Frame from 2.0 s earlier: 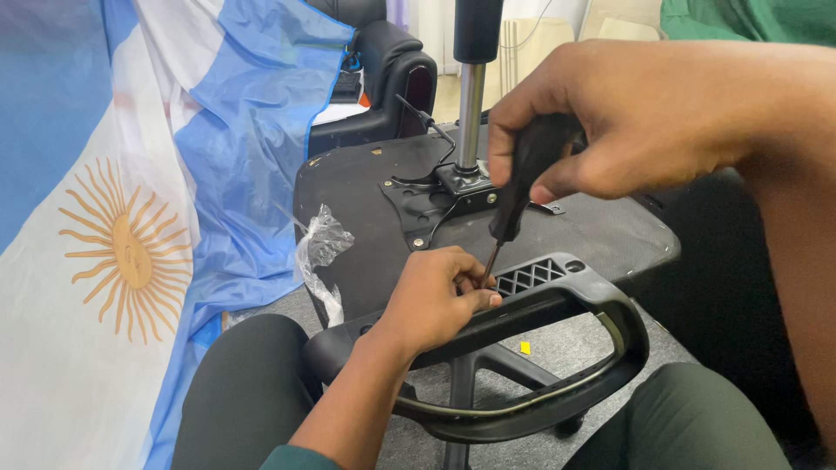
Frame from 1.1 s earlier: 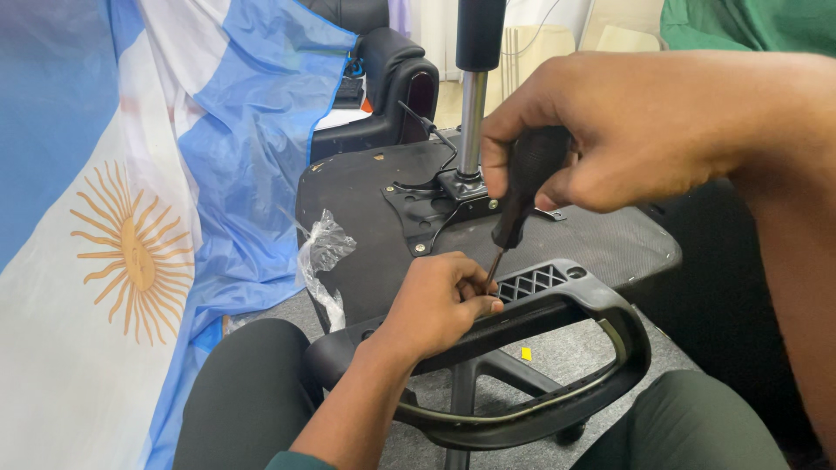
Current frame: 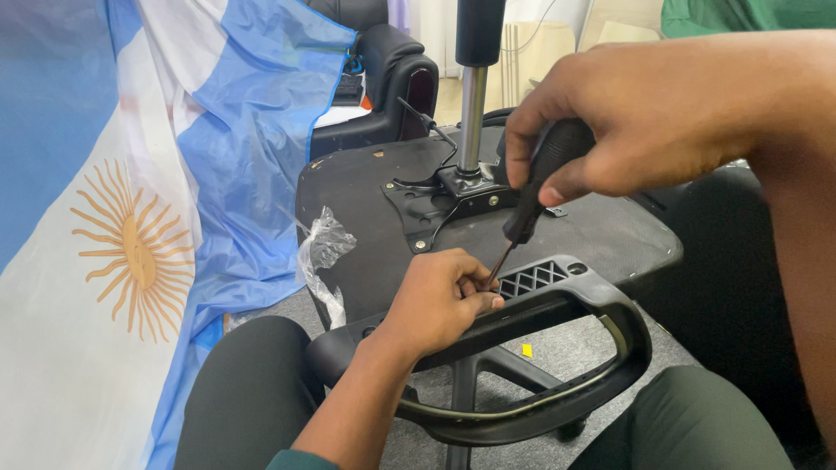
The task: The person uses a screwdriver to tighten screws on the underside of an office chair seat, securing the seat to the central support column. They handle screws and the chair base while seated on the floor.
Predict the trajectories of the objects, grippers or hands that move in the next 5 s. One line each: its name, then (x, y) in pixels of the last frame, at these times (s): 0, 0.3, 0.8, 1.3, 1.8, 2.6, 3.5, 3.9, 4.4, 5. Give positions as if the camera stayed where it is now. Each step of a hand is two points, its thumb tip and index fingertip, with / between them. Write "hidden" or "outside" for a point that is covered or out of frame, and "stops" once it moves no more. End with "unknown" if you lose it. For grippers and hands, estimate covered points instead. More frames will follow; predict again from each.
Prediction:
right hand: (553, 197)/(547, 180) (539, 201)/(525, 180) (528, 190)/(536, 160) (545, 191)/(524, 175) (545, 199)/(538, 185) (537, 182)/(558, 163) (542, 184)/(550, 163) (524, 216)/(519, 183) (527, 184)/(530, 155) (538, 197)/(541, 172)

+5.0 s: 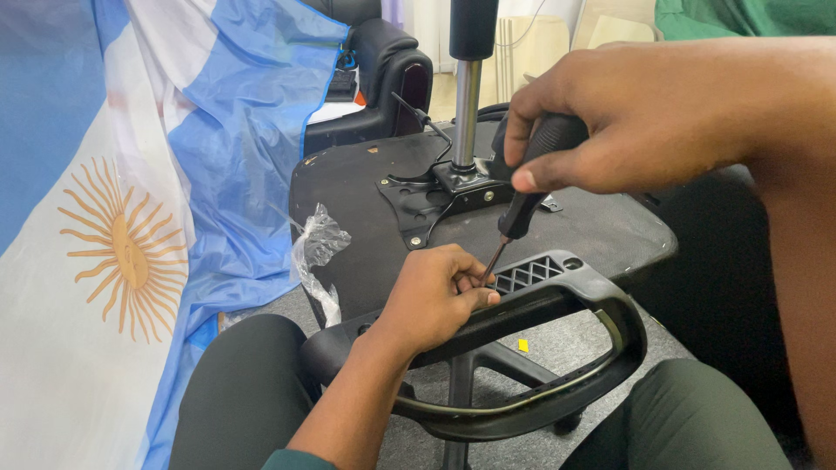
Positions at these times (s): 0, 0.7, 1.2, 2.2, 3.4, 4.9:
left hand: (497, 300)/(488, 281) (496, 301)/(486, 282) (496, 300)/(486, 283) (496, 302)/(486, 283) (493, 301)/(480, 283) (475, 299)/(479, 285)
right hand: (537, 191)/(539, 165) (538, 194)/(525, 166) (523, 181)/(527, 146) (543, 195)/(544, 176) (519, 157)/(505, 109) (489, 148)/(527, 87)

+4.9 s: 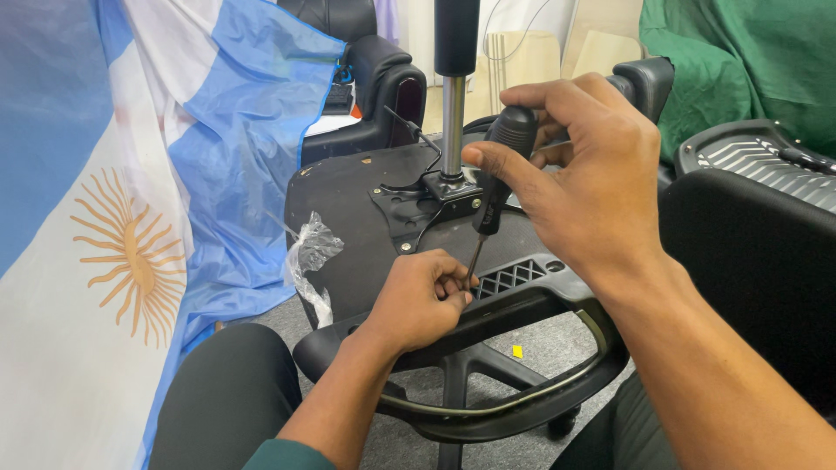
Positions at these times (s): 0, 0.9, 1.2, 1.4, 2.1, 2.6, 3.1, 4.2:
right hand: (468, 153)/(501, 97) (466, 157)/(487, 100) (473, 150)/(471, 93) (457, 153)/(469, 94) (486, 145)/(472, 101) (476, 137)/(467, 92) (463, 143)/(471, 95) (467, 138)/(479, 98)

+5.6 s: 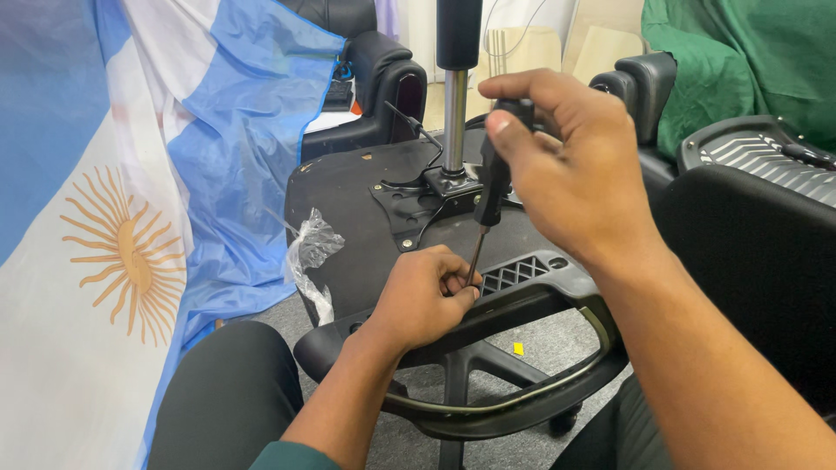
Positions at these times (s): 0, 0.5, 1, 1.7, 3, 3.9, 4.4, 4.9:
right hand: (492, 116)/(481, 84) (480, 150)/(465, 101) (469, 146)/(479, 94) (473, 148)/(488, 96) (502, 135)/(488, 99) (493, 130)/(484, 92) (492, 133)/(483, 90) (475, 144)/(476, 98)

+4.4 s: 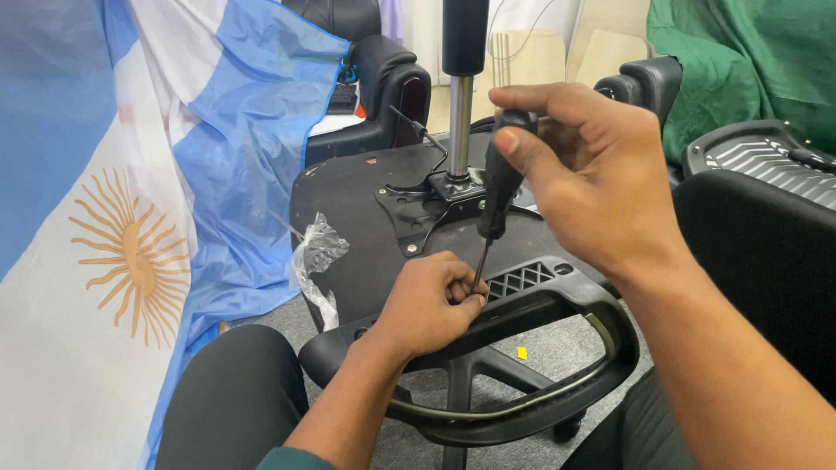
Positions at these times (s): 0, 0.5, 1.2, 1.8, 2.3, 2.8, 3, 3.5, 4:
right hand: (499, 139)/(491, 96) (483, 150)/(484, 105) (497, 141)/(485, 107) (511, 141)/(491, 108) (466, 168)/(489, 113) (501, 146)/(488, 104) (484, 151)/(480, 103) (471, 168)/(478, 112) (491, 162)/(481, 101)

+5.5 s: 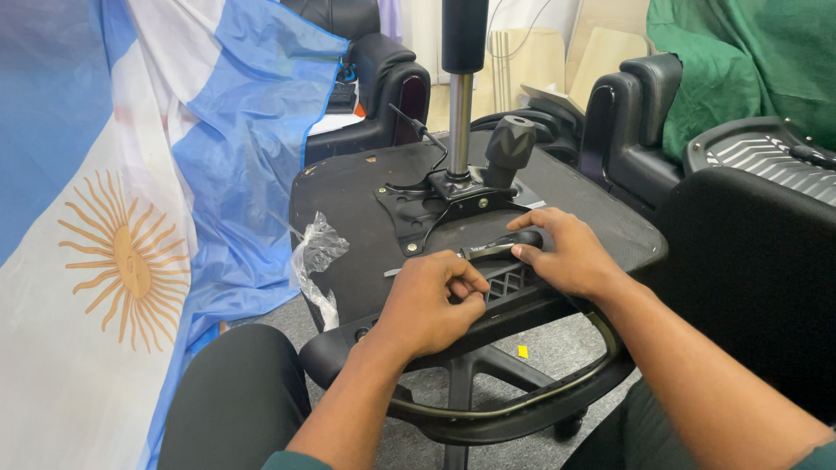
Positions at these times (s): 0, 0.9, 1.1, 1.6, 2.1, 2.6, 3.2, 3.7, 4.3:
small metal screw: hidden (460, 263) (466, 263) (474, 263) (488, 257) (545, 254) (654, 281) (794, 331) outside
left hand: (475, 300)/(480, 290) (454, 256)/(445, 241) (458, 266)/(450, 244) (459, 268)/(454, 250) (470, 269)/(464, 261) (502, 273)/(496, 265) (624, 295)/(623, 285) (748, 305)/(739, 308) outside
right hand: (517, 253)/(513, 230) (462, 281)/(465, 270) (471, 274)/(471, 265) (477, 277)/(476, 270) (489, 269)/(482, 263) (545, 269)/(536, 263) (652, 299)/(645, 289) (788, 346)/(783, 338) outside

